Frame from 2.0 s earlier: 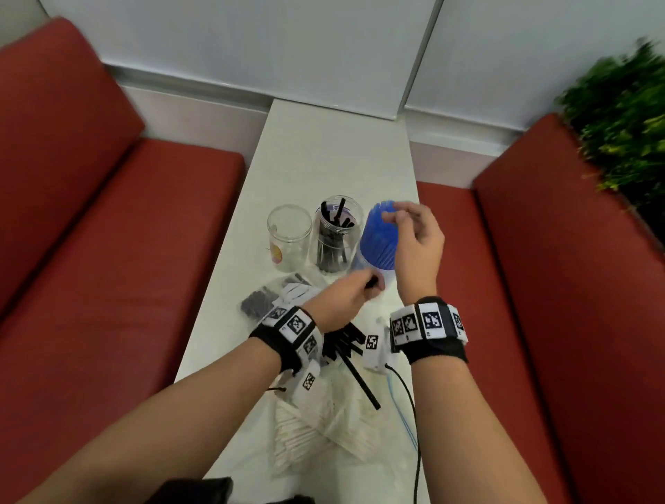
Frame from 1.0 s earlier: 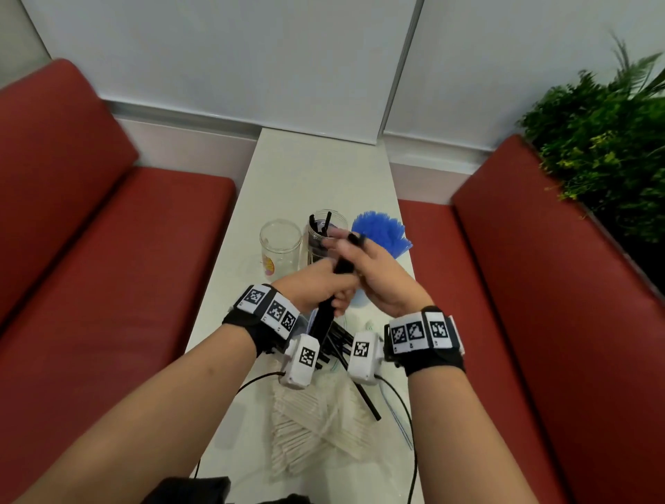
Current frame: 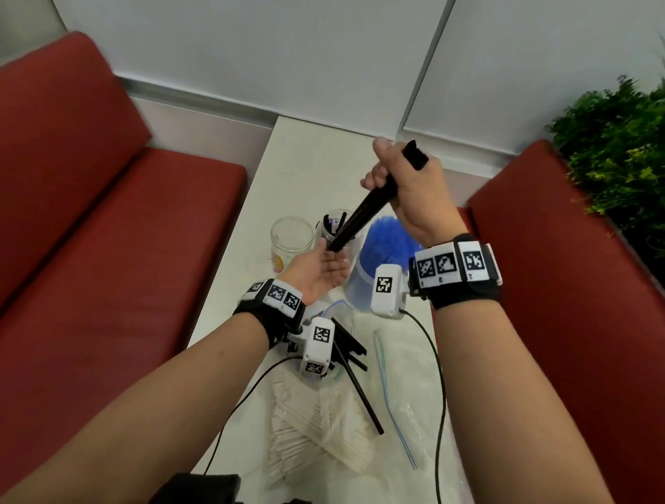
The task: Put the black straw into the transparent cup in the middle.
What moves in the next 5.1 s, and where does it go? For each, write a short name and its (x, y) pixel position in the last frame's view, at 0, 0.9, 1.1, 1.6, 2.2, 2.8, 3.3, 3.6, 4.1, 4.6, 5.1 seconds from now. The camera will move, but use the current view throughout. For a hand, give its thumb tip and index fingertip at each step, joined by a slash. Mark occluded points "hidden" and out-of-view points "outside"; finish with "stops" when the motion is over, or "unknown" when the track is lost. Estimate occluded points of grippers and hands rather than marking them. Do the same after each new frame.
bunch of black straws: (374, 200) (334, 239) hidden hidden hidden hidden hidden hidden hidden hidden hidden
bunch of black straws: hidden hidden hidden (320, 307) (319, 302) (369, 313) (344, 254) (342, 242) (341, 243) (369, 284) (377, 241)
left hand: (324, 239)/(346, 258) (338, 366)/(344, 369) (349, 357)/(363, 356) (329, 320)/(335, 317) (325, 318)/(334, 317) (369, 327)/(374, 322) (357, 257)/(365, 256) (359, 232)/(364, 230) (366, 240)/(365, 229) (385, 303)/(364, 312) (337, 293)/(346, 314)
right hand: (375, 145)/(384, 170) (336, 207)/(340, 198) (347, 196)/(342, 186) (344, 323)/(341, 330) (352, 347)/(356, 345) (386, 306)/(389, 301) (404, 248)/(389, 250) (355, 303)/(330, 324) (347, 284)/(320, 295) (383, 216)/(377, 223) (376, 191)/(387, 212)

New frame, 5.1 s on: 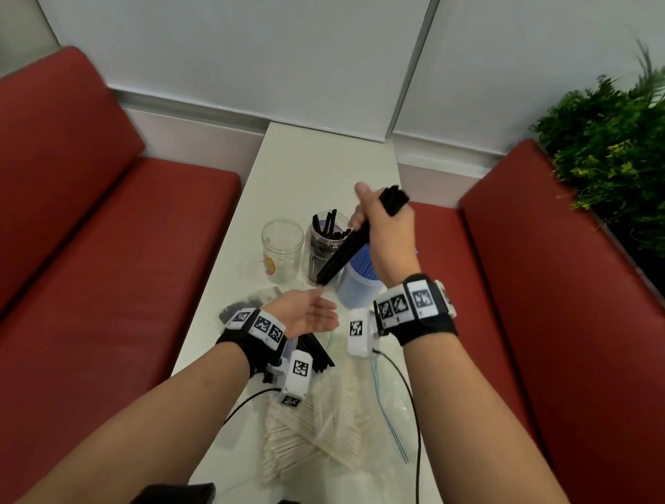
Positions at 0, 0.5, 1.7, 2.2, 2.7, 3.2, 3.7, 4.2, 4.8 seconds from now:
bunch of black straws: (359, 237) (341, 201) hidden hidden hidden hidden hidden hidden hidden
bunch of black straws: hidden hidden (334, 341) (336, 280) (333, 266) (303, 230) (348, 283) (342, 253) (335, 265)
left hand: (326, 292)/(335, 311) (315, 352)/(321, 338) (323, 348)/(334, 336) (348, 259)/(349, 252) (352, 268)/(354, 253) (324, 229)/(316, 227) (357, 320)/(350, 307) (326, 273)/(334, 284) (318, 296)/(323, 306)
right hand: (357, 189)/(367, 209) (325, 165)/(338, 180) (360, 255)/(350, 249) (363, 309)/(351, 313) (335, 294)/(320, 292) (349, 279)/(317, 298) (352, 232)/(342, 229) (324, 216)/(336, 231) (321, 231)/(329, 247)

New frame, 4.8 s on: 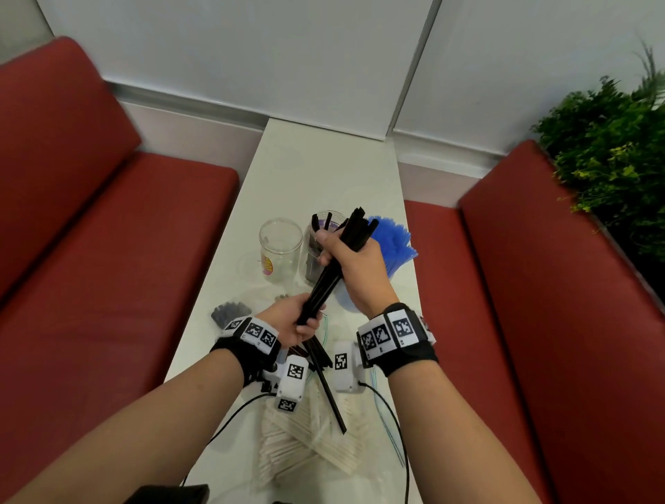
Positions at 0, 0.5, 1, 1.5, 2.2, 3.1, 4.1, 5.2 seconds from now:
bunch of black straws: (335, 268) (346, 186) (332, 221) (320, 236) hidden hidden hidden hidden
bunch of black straws: hidden hidden hidden hidden (336, 334) (332, 329) (346, 304) (330, 269)
left hand: (316, 299)/(321, 309) (305, 354)/(311, 344) (298, 348)/(310, 336) (300, 347)/(306, 341) (327, 330)/(339, 328) (336, 331)/(331, 327) (365, 304)/(354, 307) (357, 264)/(346, 277)
right hand: (321, 234)/(328, 250) (330, 156)/(339, 167) (317, 206)/(324, 207) (331, 206)/(323, 201) (388, 242)/(376, 239) (376, 285)/(355, 296) (341, 328)/(327, 341) (344, 290)/(313, 302)

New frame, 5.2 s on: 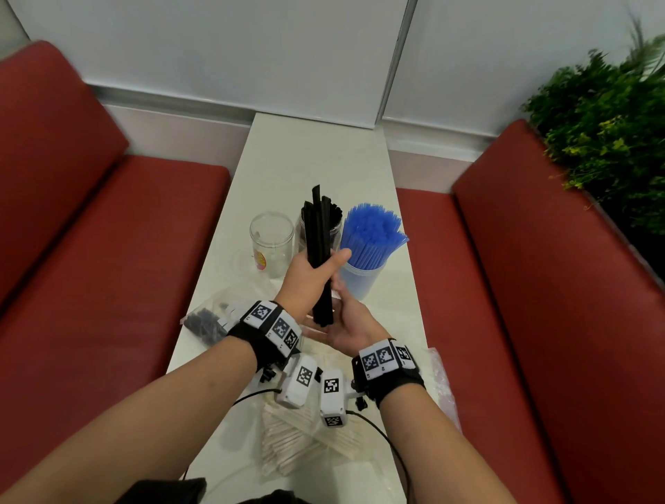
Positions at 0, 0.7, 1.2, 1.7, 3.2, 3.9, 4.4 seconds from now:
bunch of black straws: (320, 258) (343, 269) (348, 170) (339, 169) hidden hidden hidden
bunch of black straws: hidden hidden hidden hidden hidden (311, 321) (313, 337)
clear zip bag for black straws: (220, 318) (220, 318) (220, 318) (220, 318) (220, 318) (232, 318) (283, 338)
left hand: (346, 251)/(336, 265) (334, 268)/(339, 299) (310, 324)/(305, 332) (291, 342)/(293, 341) (297, 337)/(294, 343) (292, 321)/(293, 322) (311, 345)/(299, 337)
right hand: (335, 278)/(305, 292) (344, 214)/(356, 232) (330, 143)/(339, 158) (319, 145)/(328, 159) (309, 182)/(299, 162) (301, 346)/(308, 355) (338, 350)/(338, 346)

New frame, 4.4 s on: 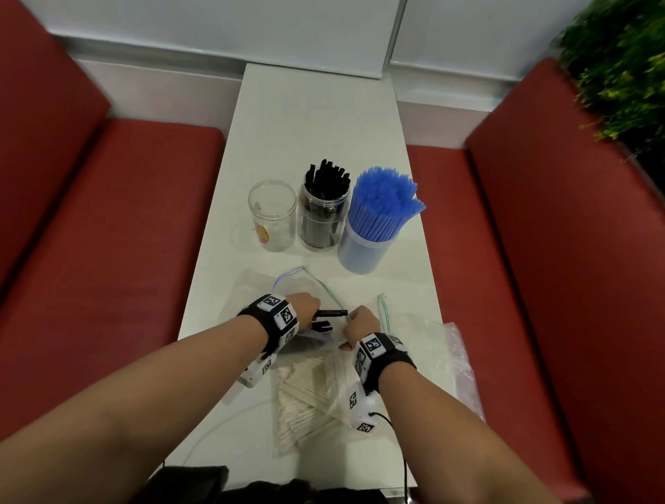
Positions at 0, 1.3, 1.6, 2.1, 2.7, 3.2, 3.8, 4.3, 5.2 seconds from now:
bunch of black straws: (322, 314) (346, 252) (337, 249) (354, 244) (358, 179) (347, 135) (331, 163) (324, 182) hidden
clear zip bag for black straws: (291, 317) (293, 350) (293, 350) (293, 350) (293, 350) (293, 350) (293, 350) (293, 350) (293, 328)
left hand: (321, 322)/(308, 314) (362, 236)/(356, 231) (362, 238)/(359, 252) (337, 237)/(357, 285) (317, 228)/(327, 232) (305, 215)/(319, 198) (307, 219)/(320, 197) (306, 220)/(322, 200) (320, 367)/(316, 343)
right hand: (350, 326)/(349, 322) (372, 275)/(345, 278) (371, 248)/(328, 260) (343, 188)/(349, 210) (337, 161)/(344, 166) (327, 120)/(336, 122) (317, 139)/(333, 127) (311, 180)/(312, 165) (335, 373)/(336, 347)

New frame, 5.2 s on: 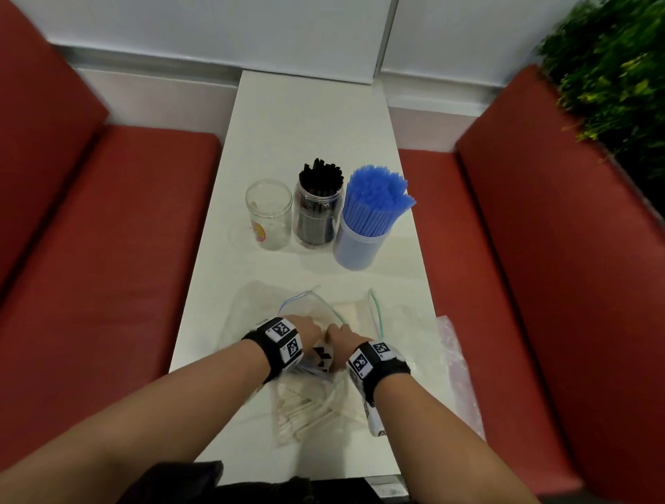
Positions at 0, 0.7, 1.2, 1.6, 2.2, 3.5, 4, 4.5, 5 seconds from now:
bunch of black straws: (320, 356) (322, 324) (336, 252) (363, 208) (387, 229) (341, 126) (326, 155) (322, 172) hidden
clear zip bag for black straws: (291, 322) (285, 330) (299, 357) (299, 357) (299, 357) (299, 357) (299, 357) (299, 357) (279, 338)
left hand: (317, 358)/(313, 336) (318, 333)/(315, 323) (366, 241)/(354, 245) (397, 232)/(368, 257) (346, 236)/(364, 265) (311, 212)/(328, 203) (317, 203)/(325, 197) (308, 218)/(311, 220) (224, 287)/(229, 278)
right hand: (332, 363)/(333, 339) (323, 377)/(330, 334) (300, 304)/(311, 301) (317, 287)/(316, 267) (388, 169)/(406, 199) (316, 103)/(332, 113) (306, 136)/(319, 123) (307, 187)/(311, 177) (290, 269)/(304, 291)

